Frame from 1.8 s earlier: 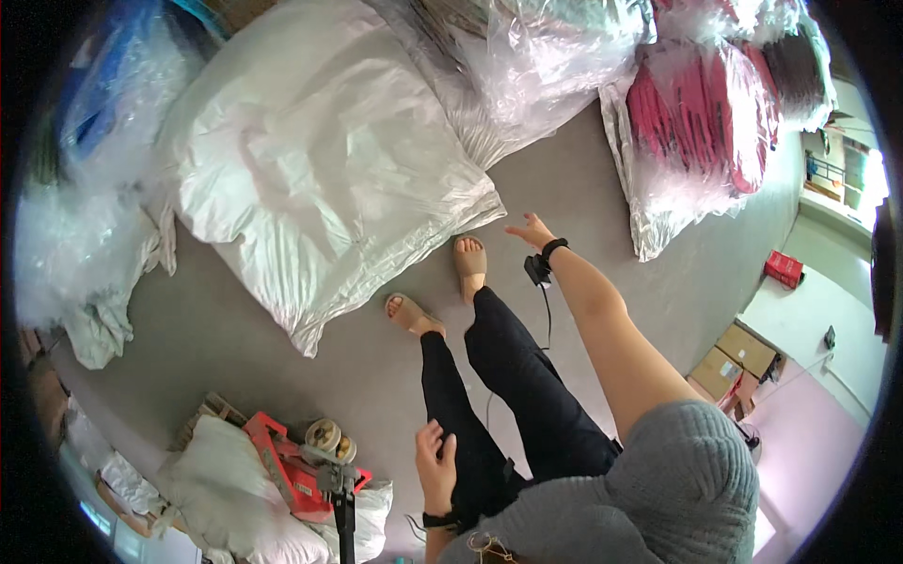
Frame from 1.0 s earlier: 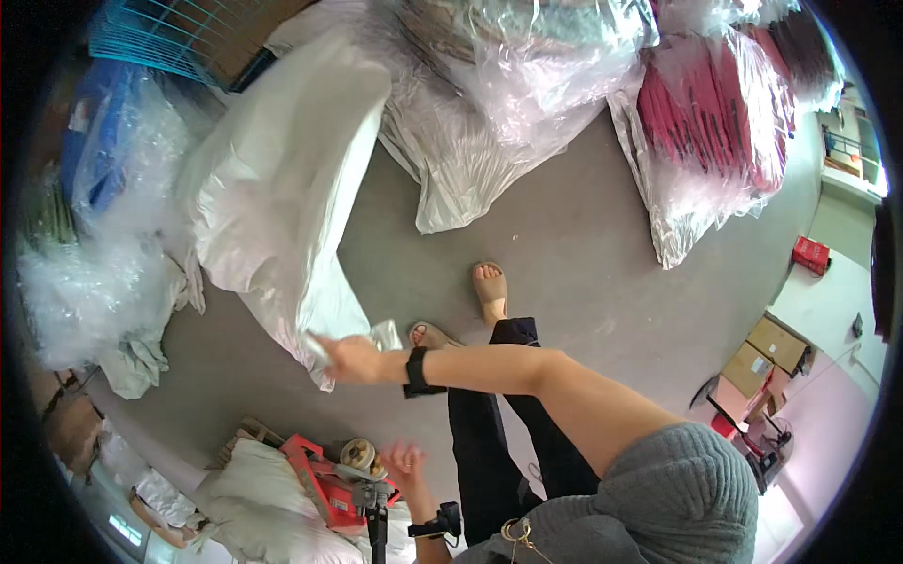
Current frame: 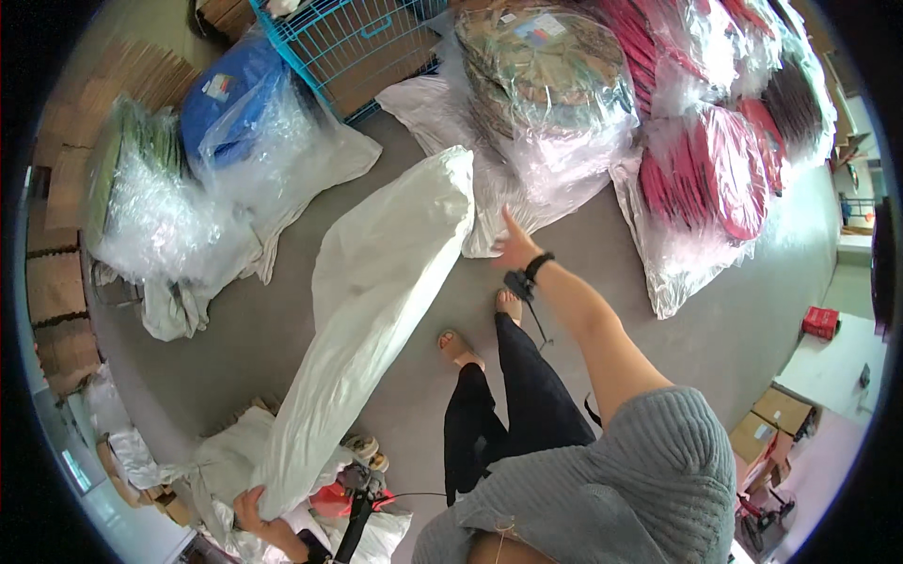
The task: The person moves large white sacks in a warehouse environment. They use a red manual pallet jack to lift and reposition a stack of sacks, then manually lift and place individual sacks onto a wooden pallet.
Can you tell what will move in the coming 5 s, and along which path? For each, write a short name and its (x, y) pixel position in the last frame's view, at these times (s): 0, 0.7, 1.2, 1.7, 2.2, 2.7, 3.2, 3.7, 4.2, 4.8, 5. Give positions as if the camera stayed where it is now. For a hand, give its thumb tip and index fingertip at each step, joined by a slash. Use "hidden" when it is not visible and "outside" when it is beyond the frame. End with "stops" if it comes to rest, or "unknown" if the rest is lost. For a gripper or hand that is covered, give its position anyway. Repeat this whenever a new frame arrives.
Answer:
empty white woven sack: (374, 303) (362, 378) (371, 339) (332, 272) (287, 277) (323, 272) (327, 339) (295, 364) (296, 332) (409, 284) (387, 318)
left hand: (269, 507)/(260, 496) outside/(208, 557) (177, 481)/(167, 465) (120, 471)/(108, 453) (114, 457)/(76, 455) (183, 413)/(166, 394) (145, 447)/(153, 426) (156, 482)/(158, 465) (158, 448)/(141, 430) (341, 438)/(321, 406) (328, 447)/(270, 418)
right hand: (504, 213)/(502, 227) (456, 244)/(466, 240) (557, 186)/(559, 178) (600, 126)/(583, 92) (288, 197)/(287, 203) (482, 285)/(529, 170) (544, 281)/(539, 288) (501, 337)/(498, 316) (524, 296)/(551, 215) (359, 423)/(328, 414) (357, 381)/(361, 374)

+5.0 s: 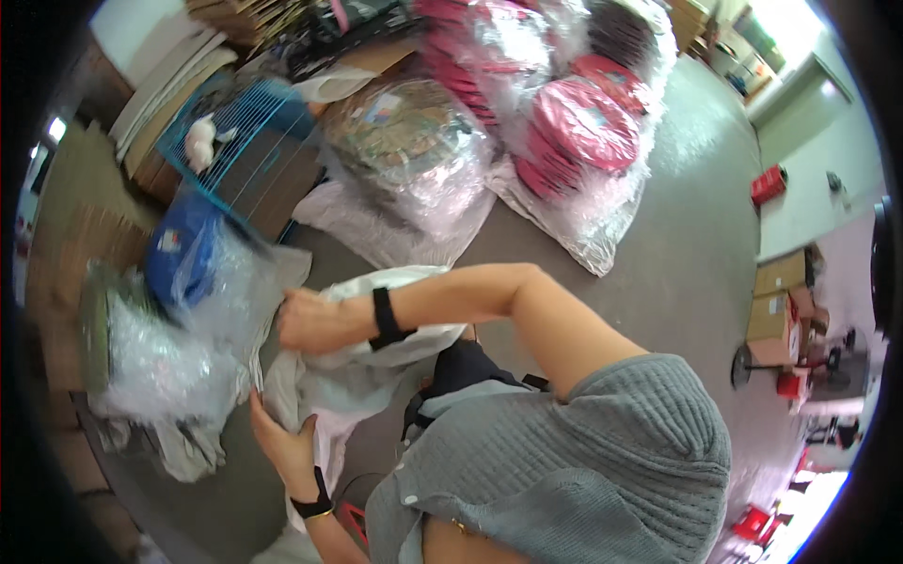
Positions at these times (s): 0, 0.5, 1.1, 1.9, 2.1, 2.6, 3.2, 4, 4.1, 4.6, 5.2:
empty white woven sack: (353, 364) (388, 331) (371, 298) (257, 344) (307, 303) (361, 291) stops
left hand: (308, 420)/(259, 394) (313, 474)/(265, 477) (242, 489)/(233, 472) outside/(370, 561) (422, 401)/(397, 377) (444, 225)/(423, 229) (469, 443)/(467, 448) (405, 475)/(408, 475) (383, 480)/(386, 480) (278, 520)/(282, 518) (203, 356)/(206, 356)
right hand: (305, 343)/(306, 339) (377, 277)/(352, 276) (424, 130)/(420, 127) (218, 127)/(206, 122) (297, 131)/(274, 123) (429, 213)/(417, 201) (500, 228)/(499, 229) (517, 340)/(519, 346) (494, 336)/(497, 340) (447, 400)/(453, 401) (333, 414)/(342, 417)

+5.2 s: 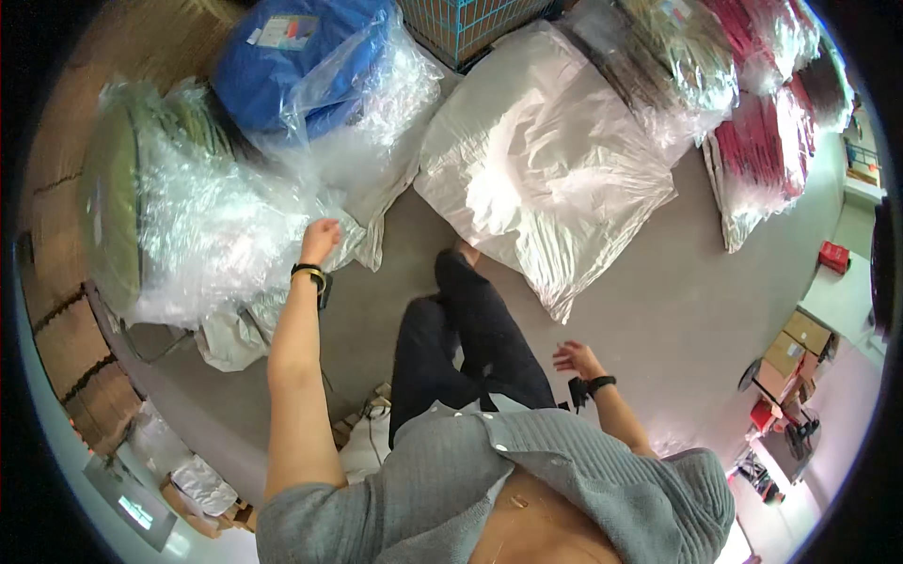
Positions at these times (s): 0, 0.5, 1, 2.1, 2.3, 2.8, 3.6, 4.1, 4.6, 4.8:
empty white woven sack: (543, 162) (537, 158) (513, 152) (560, 196) (566, 197) (515, 160) stops
left hand: (338, 226)/(338, 223) (409, 183)/(400, 163) (394, 148)/(396, 137) (528, 191)/(549, 179) (525, 175)/(539, 157) (429, 95)/(420, 82) (509, 79)/(519, 54) (506, 75)/(516, 52) (489, 60)/(499, 43) (495, 64)/(506, 57)
right hand: (563, 340)/(560, 340) (484, 163)/(507, 129) (497, 139)/(515, 111) (586, 272)/(587, 274) (592, 279)/(594, 282) (588, 269)/(590, 273) stops

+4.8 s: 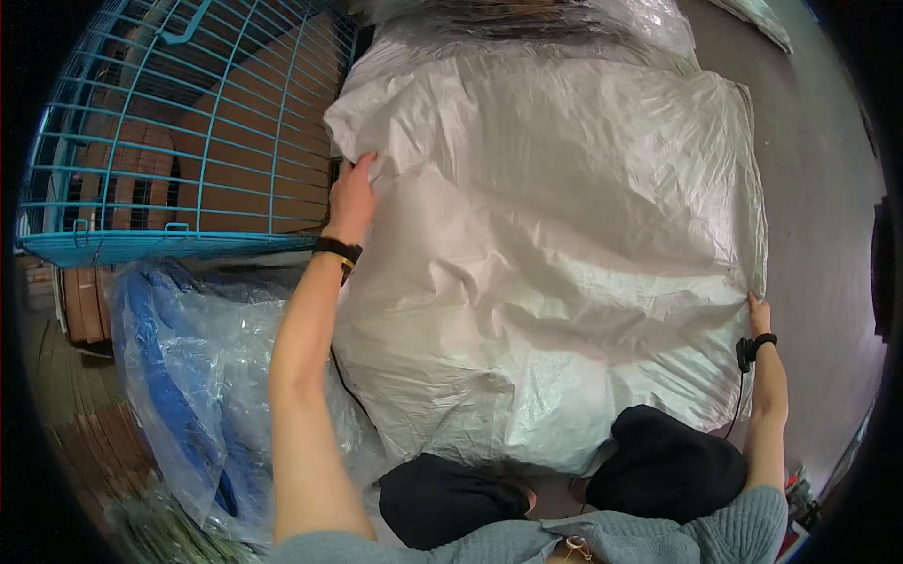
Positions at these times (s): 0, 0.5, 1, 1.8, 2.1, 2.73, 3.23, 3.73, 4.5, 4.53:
empty white woven sack: (550, 261) (543, 266) (533, 303) (557, 288) (547, 262) (565, 248) (603, 256) (585, 245) stops
left hand: (361, 181)/(362, 153) (437, 288)/(435, 215) (450, 364)/(438, 308) (428, 424)/(411, 365) (440, 400)/(423, 334) (418, 186)/(395, 135) (459, 303)/(448, 243) (445, 389)/(447, 325) (451, 382)/(449, 318) (451, 383)/(449, 319)
right hand: (751, 291)/(749, 295) (750, 291)/(754, 299) (759, 287)/(763, 292) (714, 315)/(743, 275) (709, 314)/(738, 274) (710, 316)/(741, 274) (706, 312)/(738, 271) (765, 373)/(783, 375) (745, 396)/(734, 394) (746, 393)/(733, 393)

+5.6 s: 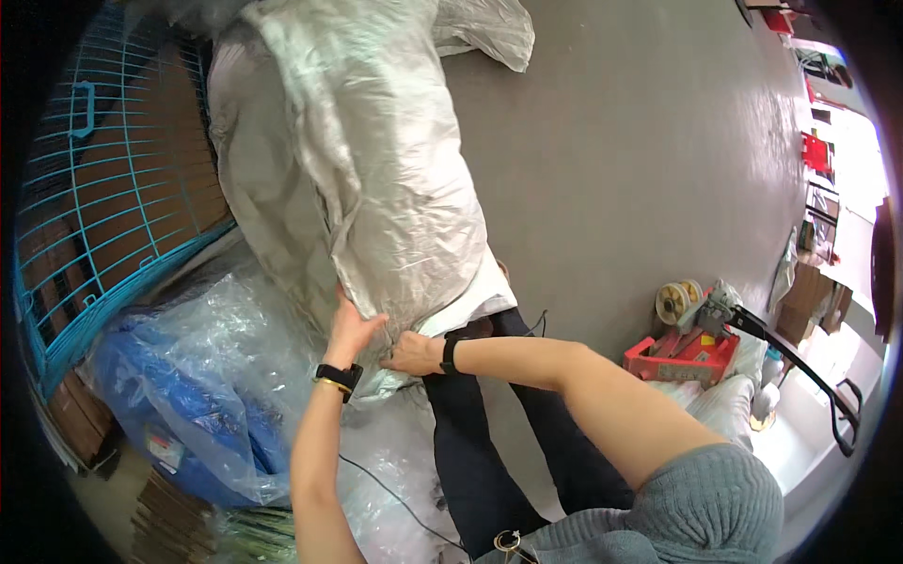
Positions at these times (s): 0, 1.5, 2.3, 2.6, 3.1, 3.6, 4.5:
empty white woven sack: (367, 183) (653, 496) stops
red manual pallet jack: (684, 350) (684, 350) (684, 350) (794, 482) (783, 484) (784, 483) (770, 486)
full tied white sack: hidden (686, 435) (686, 435) (691, 434) (696, 441) (703, 431) (716, 465)
left hand: (374, 312)/(339, 276) (335, 407)/(319, 389) unknown
right hand: (409, 365)/(384, 363) (591, 482)/(587, 478) (704, 486)/(694, 482) (714, 465)/(696, 469) (712, 467)/(705, 461) (714, 475)/(708, 470) (722, 479)/(720, 475)

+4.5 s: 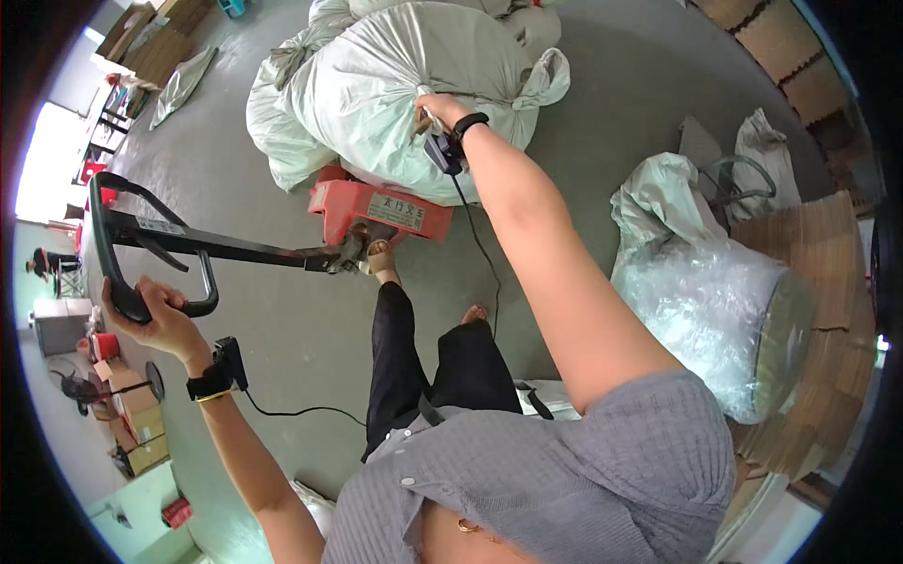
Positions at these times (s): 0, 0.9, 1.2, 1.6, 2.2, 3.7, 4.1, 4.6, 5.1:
red manual pallet jack: (374, 219) (364, 191) (373, 200) (361, 211) (373, 274) (180, 334) (139, 342) (152, 340) (134, 321)
full tied white sack: (409, 96) (412, 96) (416, 100) (398, 133) (373, 184) (230, 239) (158, 262) (158, 273) (138, 260)
left hand: (145, 276)/(112, 276) (134, 321)/(105, 319) (133, 321)/(106, 317) (128, 316)/(99, 322) (168, 319)/(158, 304) (121, 205)/(122, 182) (120, 293)/(117, 276) (137, 287)/(137, 279) (128, 279)/(128, 271)
right hand: (417, 101)/(418, 109) (431, 154)/(433, 169) (417, 148)/(423, 159) (415, 146)/(423, 158) (291, 260)/(322, 217) (142, 349)/(152, 352) (154, 377)/(156, 381) (157, 362)/(160, 368) (142, 348)/(143, 355)

